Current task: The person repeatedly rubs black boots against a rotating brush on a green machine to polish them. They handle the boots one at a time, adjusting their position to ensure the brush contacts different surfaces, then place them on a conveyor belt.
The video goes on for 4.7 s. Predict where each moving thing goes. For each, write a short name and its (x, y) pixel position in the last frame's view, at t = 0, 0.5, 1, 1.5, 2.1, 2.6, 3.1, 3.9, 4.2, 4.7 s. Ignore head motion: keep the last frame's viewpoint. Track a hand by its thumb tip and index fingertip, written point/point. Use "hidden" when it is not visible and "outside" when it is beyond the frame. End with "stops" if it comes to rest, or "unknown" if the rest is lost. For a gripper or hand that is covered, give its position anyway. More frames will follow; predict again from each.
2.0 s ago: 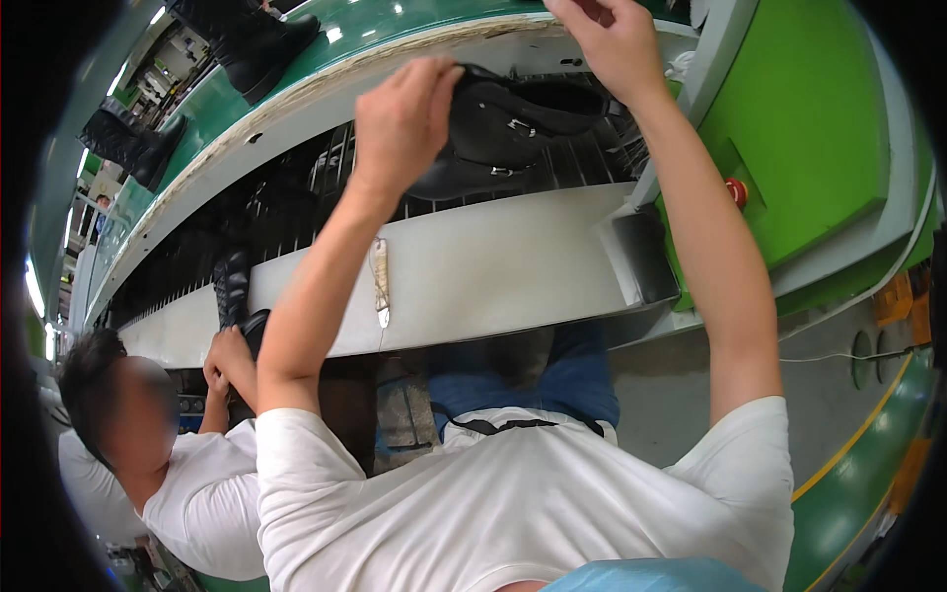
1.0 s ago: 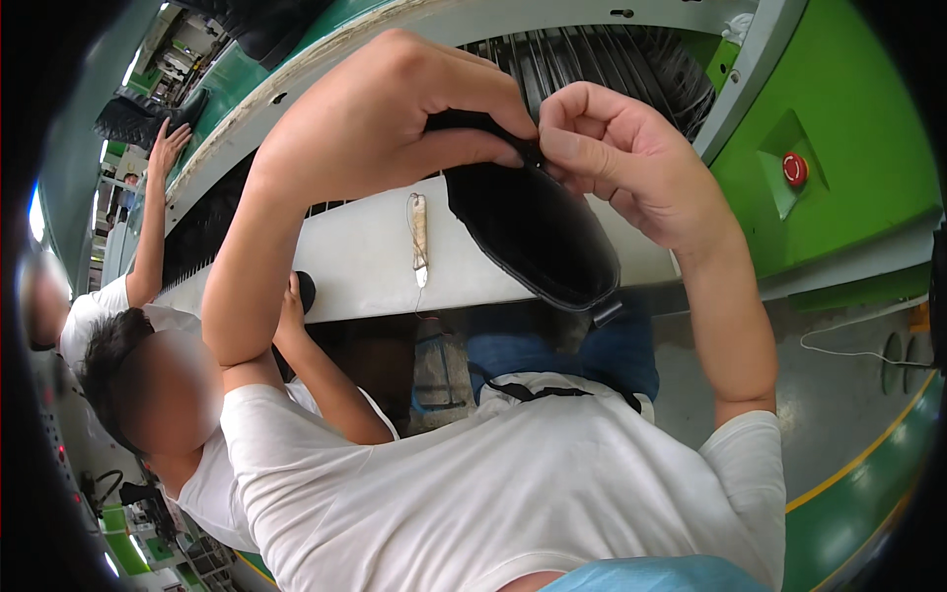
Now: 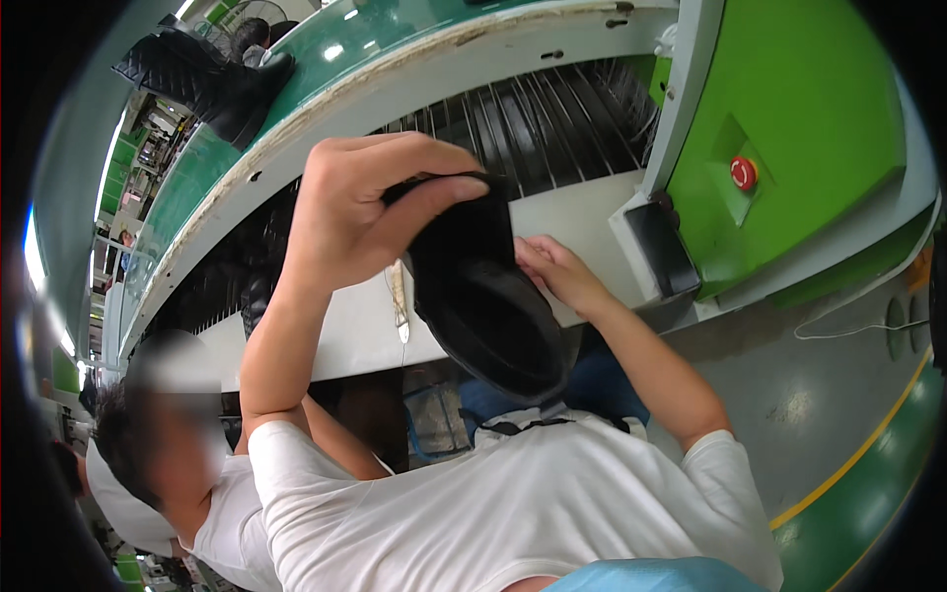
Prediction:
black buckled boot: (481, 289) (572, 300) (612, 300) (646, 302) (685, 314) (630, 350) (543, 394) (545, 398) stops
black rubber sole: hidden outside (462, 75) (420, 227) (489, 250) (482, 262) (457, 224) (461, 227) (463, 226) (467, 220)
left hand: (472, 189)/(472, 169) outside outside (371, 136)/(358, 115) (462, 182)/(461, 168) (452, 202)/(457, 175) (490, 268)/(454, 204) (492, 267)/(464, 211) stops
right hand: (512, 244)/(506, 251) (558, 194)/(545, 204) (588, 186)/(555, 213) (616, 185)/(563, 213) (641, 195)/(578, 227) (614, 226)/(536, 254) (541, 314)/(502, 297) (537, 312)/(503, 301) (538, 313)/(504, 301) (540, 312)/(507, 291)

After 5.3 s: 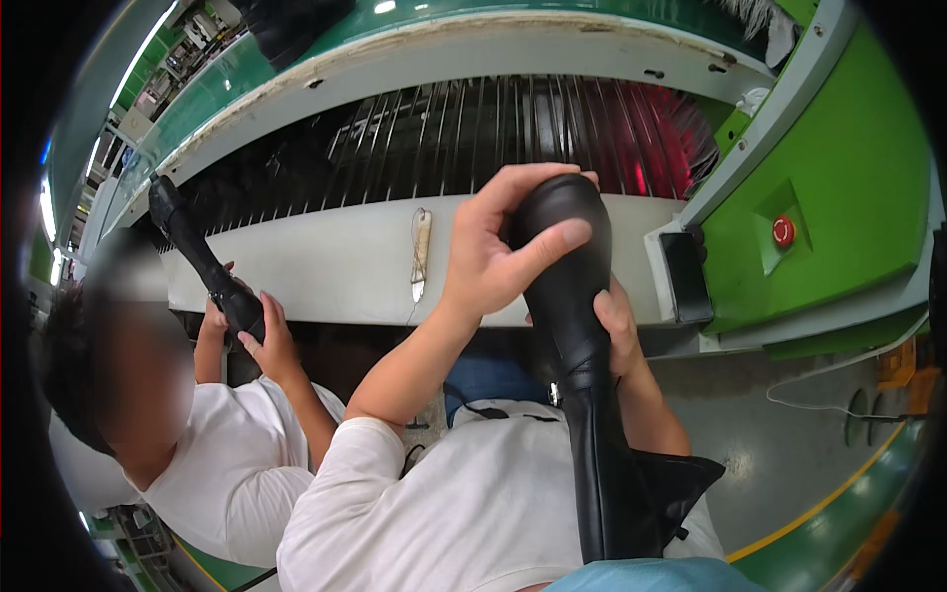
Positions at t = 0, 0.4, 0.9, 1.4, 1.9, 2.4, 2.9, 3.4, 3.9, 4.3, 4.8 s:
black buckled boot: (592, 382) (600, 381) (599, 379) (616, 362) (650, 362) (641, 365) (614, 373) (616, 371) (654, 360) (605, 216) (552, 254)
black rubber sole: hidden hidden hidden hidden (602, 239) (600, 245) (581, 259) (578, 260) (575, 257) (583, 348) (570, 337)
left hand: (584, 233)/(570, 168) (605, 239)/(590, 181) (615, 230)/(591, 179) (579, 202)/(545, 147) (549, 302)/(537, 239) (533, 318)/(529, 255) (522, 279)/(533, 277) (526, 279)/(531, 282) (545, 285)/(550, 260) (505, 353)/(511, 288) (526, 356)/(512, 315)
right hand: (604, 295)/(557, 264) (608, 293)/(564, 256) (620, 287)/(570, 260) (571, 305)/(616, 256) (653, 301)/(656, 273) (649, 308)/(652, 278) (629, 325)/(608, 295) (623, 319)/(605, 282) (644, 294)/(619, 258) (640, 256)/(631, 262) (589, 284)/(607, 255)

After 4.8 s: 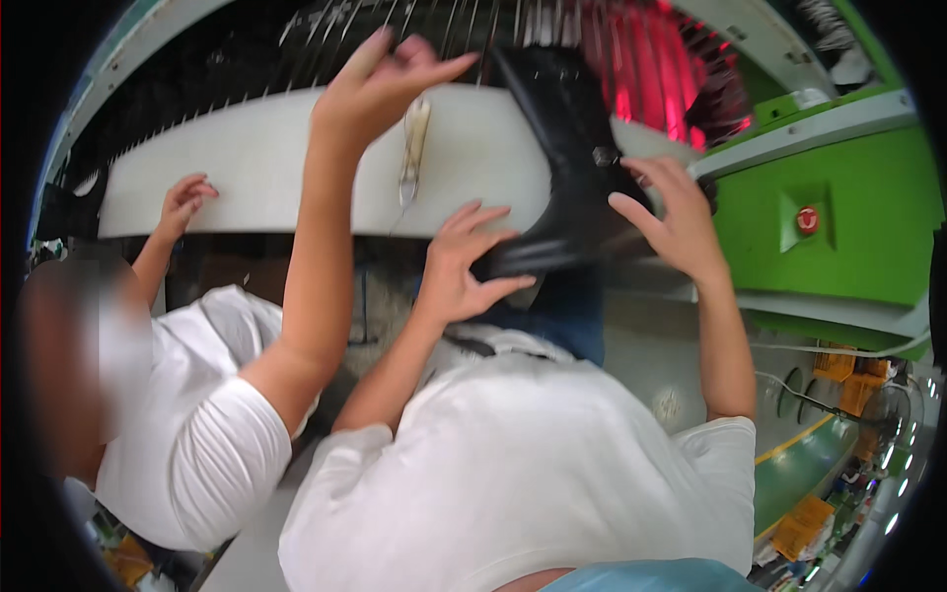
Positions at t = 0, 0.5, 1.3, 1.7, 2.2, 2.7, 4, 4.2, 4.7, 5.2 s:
black buckled boot: (570, 170) (581, 187) (591, 201) (593, 161) (591, 157) (601, 160) (604, 126) (602, 157) (607, 178) (611, 164)
black rubber sole: (577, 266) (554, 274) (585, 280) (596, 264) (592, 263) (596, 263) (561, 272) (554, 273) (561, 272) (568, 270)
left hand: (521, 281)/(511, 233) (535, 295)/(527, 227) (527, 306)/(529, 255) (547, 285)/(547, 238) (537, 280)/(537, 234) (541, 276)/(542, 234) (535, 266)/(527, 223) (544, 279)/(543, 231) (550, 284)/(545, 231) (537, 270)/(533, 216)
right hand: (610, 213)/(629, 185) (556, 280)/(562, 264) outside outside/(791, 8) unknown

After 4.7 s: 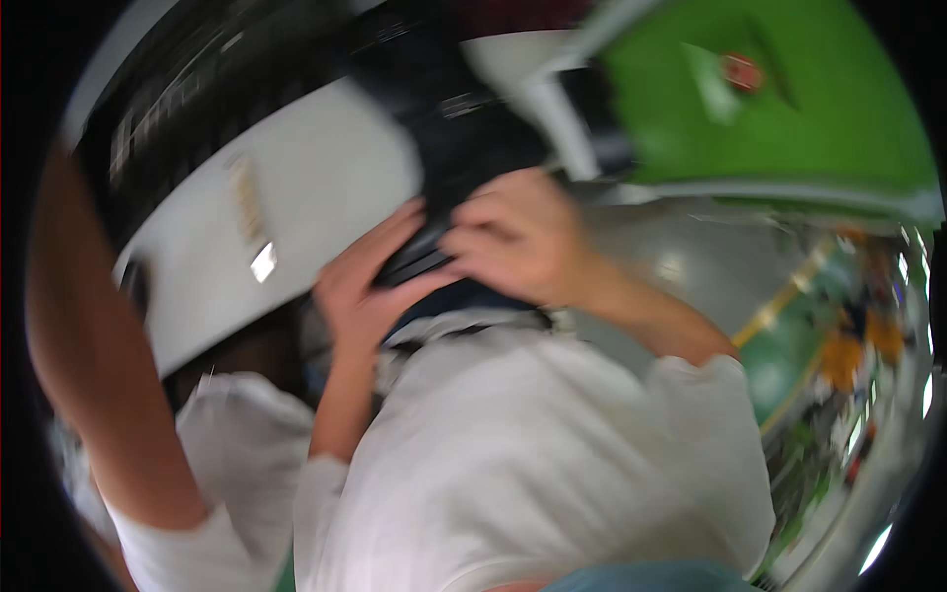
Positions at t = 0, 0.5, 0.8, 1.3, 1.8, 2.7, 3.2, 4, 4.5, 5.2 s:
black buckled boot: (451, 126) (453, 104) (445, 129) (445, 117) (445, 101) (325, 133) (328, 127) (228, 188) (252, 157) (257, 140)
black rubber sole: (438, 267) (446, 260) (451, 256) (467, 251) (483, 246) (526, 74) (515, 55) (555, 65) (526, 55) (546, 84)
left hand: (445, 272)/(411, 221) (429, 260)/(394, 208) (451, 282)/(412, 221) (443, 267)/(413, 223) (437, 291)/(411, 247) (409, 146)/(334, 51) (406, 122)/(325, 60) (473, 143)/(353, 103) (446, 110)/(332, 69) (462, 122)/(384, 46)
right hand: (467, 272)/(462, 245) (450, 265)/(448, 237) (463, 257)/(468, 238) (474, 258)/(442, 185) (510, 132)/(502, 80) (566, 66)/(509, 27) (543, 38)/(486, 13) (563, 26)/(511, 24) unknown

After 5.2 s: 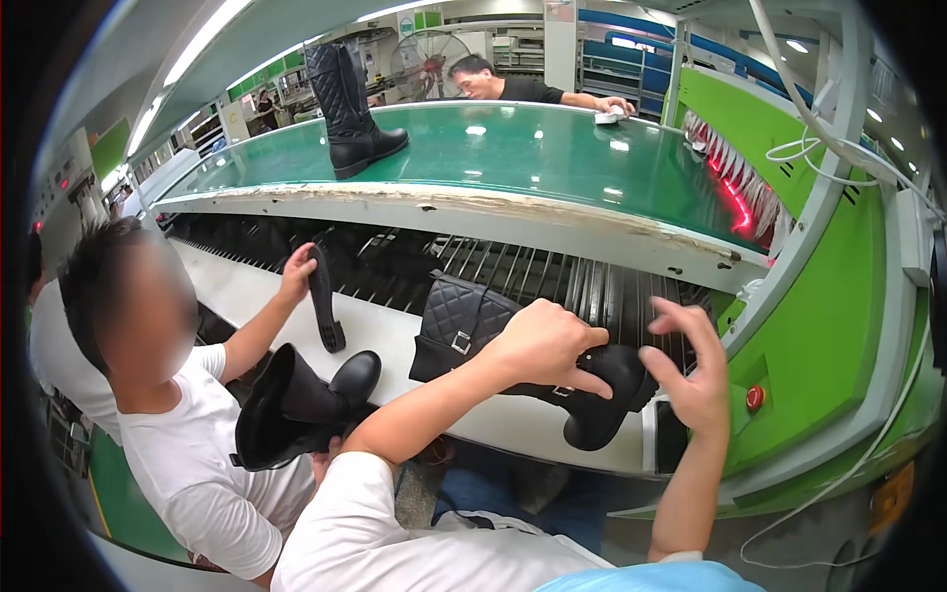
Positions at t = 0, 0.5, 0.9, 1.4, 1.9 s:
black buckled boot: (518, 348) (541, 361) (546, 394) stops
black rubber sole: (639, 394) (567, 441) (554, 460) (560, 461) (550, 461)
left hand: (598, 396)/(585, 348) (528, 386)/(566, 367) (502, 420)/(534, 400) (522, 473)/(528, 443) (518, 472)/(528, 444)
right hand: (648, 356)/(659, 304) (557, 455)/(577, 397) (585, 469)/(599, 422) (588, 475)/(596, 431) (581, 476)/(578, 453)

